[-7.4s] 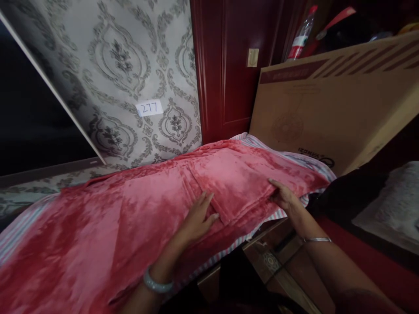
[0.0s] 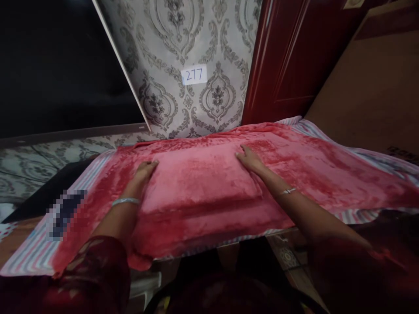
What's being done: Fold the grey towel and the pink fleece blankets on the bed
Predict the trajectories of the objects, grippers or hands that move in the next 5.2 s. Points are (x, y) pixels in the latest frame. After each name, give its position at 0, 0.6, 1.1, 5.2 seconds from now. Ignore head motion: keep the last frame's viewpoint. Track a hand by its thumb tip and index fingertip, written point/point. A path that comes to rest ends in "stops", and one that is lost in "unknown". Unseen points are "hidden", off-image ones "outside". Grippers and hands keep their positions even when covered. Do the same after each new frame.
left hand: (159, 160)/(154, 161) (180, 187)/(172, 173) (177, 186)/(171, 172) unknown
right hand: (234, 154)/(236, 147) (222, 181)/(222, 166) (228, 179)/(226, 168) (250, 186)/(252, 185)

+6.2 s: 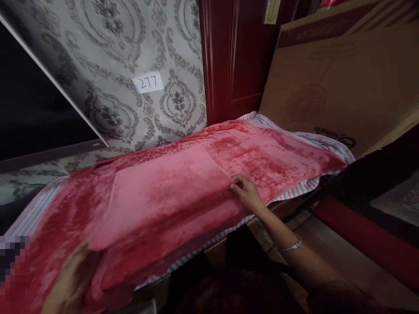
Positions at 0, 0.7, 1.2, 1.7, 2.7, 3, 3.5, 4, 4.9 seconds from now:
folded pink fleece blanket: (167, 192) (167, 189) (168, 188) (170, 191) (171, 192) (172, 191) (163, 175) (166, 177) (153, 170)
right hand: (231, 186)/(232, 185) (226, 183)/(224, 172) (222, 187)/(223, 180) (226, 187)/(226, 182) (229, 192)/(228, 179) (229, 193)/(224, 178) (207, 153)/(208, 153) (211, 159)/(211, 158) (217, 169)/(213, 166)

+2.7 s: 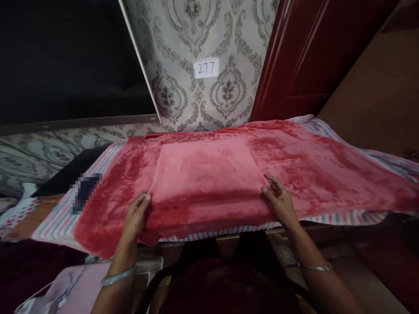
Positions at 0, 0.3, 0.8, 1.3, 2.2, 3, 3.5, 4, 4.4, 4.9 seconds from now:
folded pink fleece blanket: (206, 170) (207, 169) (201, 154) (202, 156) (192, 148) (192, 151) (192, 148) (192, 146) (194, 149) (200, 158)
left hand: (152, 196)/(154, 198) (161, 200)/(154, 185) (158, 159)/(157, 159) (162, 161)/(162, 164) (203, 146)/(203, 142) (203, 148)/(201, 147) (200, 143)/(200, 143) (200, 142)/(199, 142) (202, 145)/(202, 143) (214, 177)/(219, 167)
right hand: (262, 187)/(264, 175) (262, 188)/(260, 172) (247, 144)/(248, 144) (250, 151)/(249, 151) (253, 162)/(249, 159) (244, 158)/(241, 152) (227, 167)/(226, 156) (222, 157)/(222, 148) (219, 155)/(221, 146) (247, 173)/(241, 169)

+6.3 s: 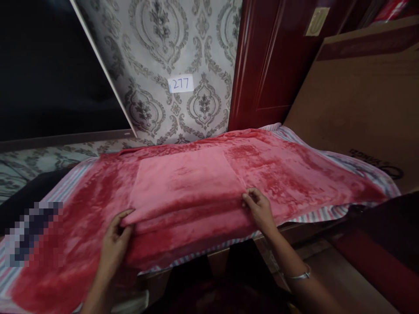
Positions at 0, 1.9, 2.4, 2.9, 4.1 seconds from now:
left hand: (132, 220)/(129, 211) (141, 174)/(140, 168) unknown
right hand: (243, 191)/(246, 195) (222, 167)/(230, 171) (230, 176)/(237, 181) (239, 185)/(237, 181) (200, 191)/(199, 176)

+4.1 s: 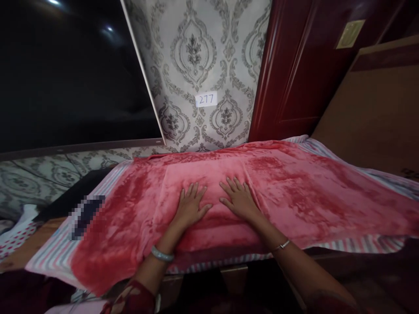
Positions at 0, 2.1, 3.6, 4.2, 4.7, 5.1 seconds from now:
left hand: (209, 205)/(205, 188) (196, 163)/(194, 156) (188, 168)/(187, 167) (197, 175)/(193, 166) unknown
right hand: (220, 199)/(220, 184) (213, 159)/(215, 154) (221, 166)/(223, 167) (212, 178)/(212, 168) (210, 187)/(210, 177) (210, 187)/(211, 176)

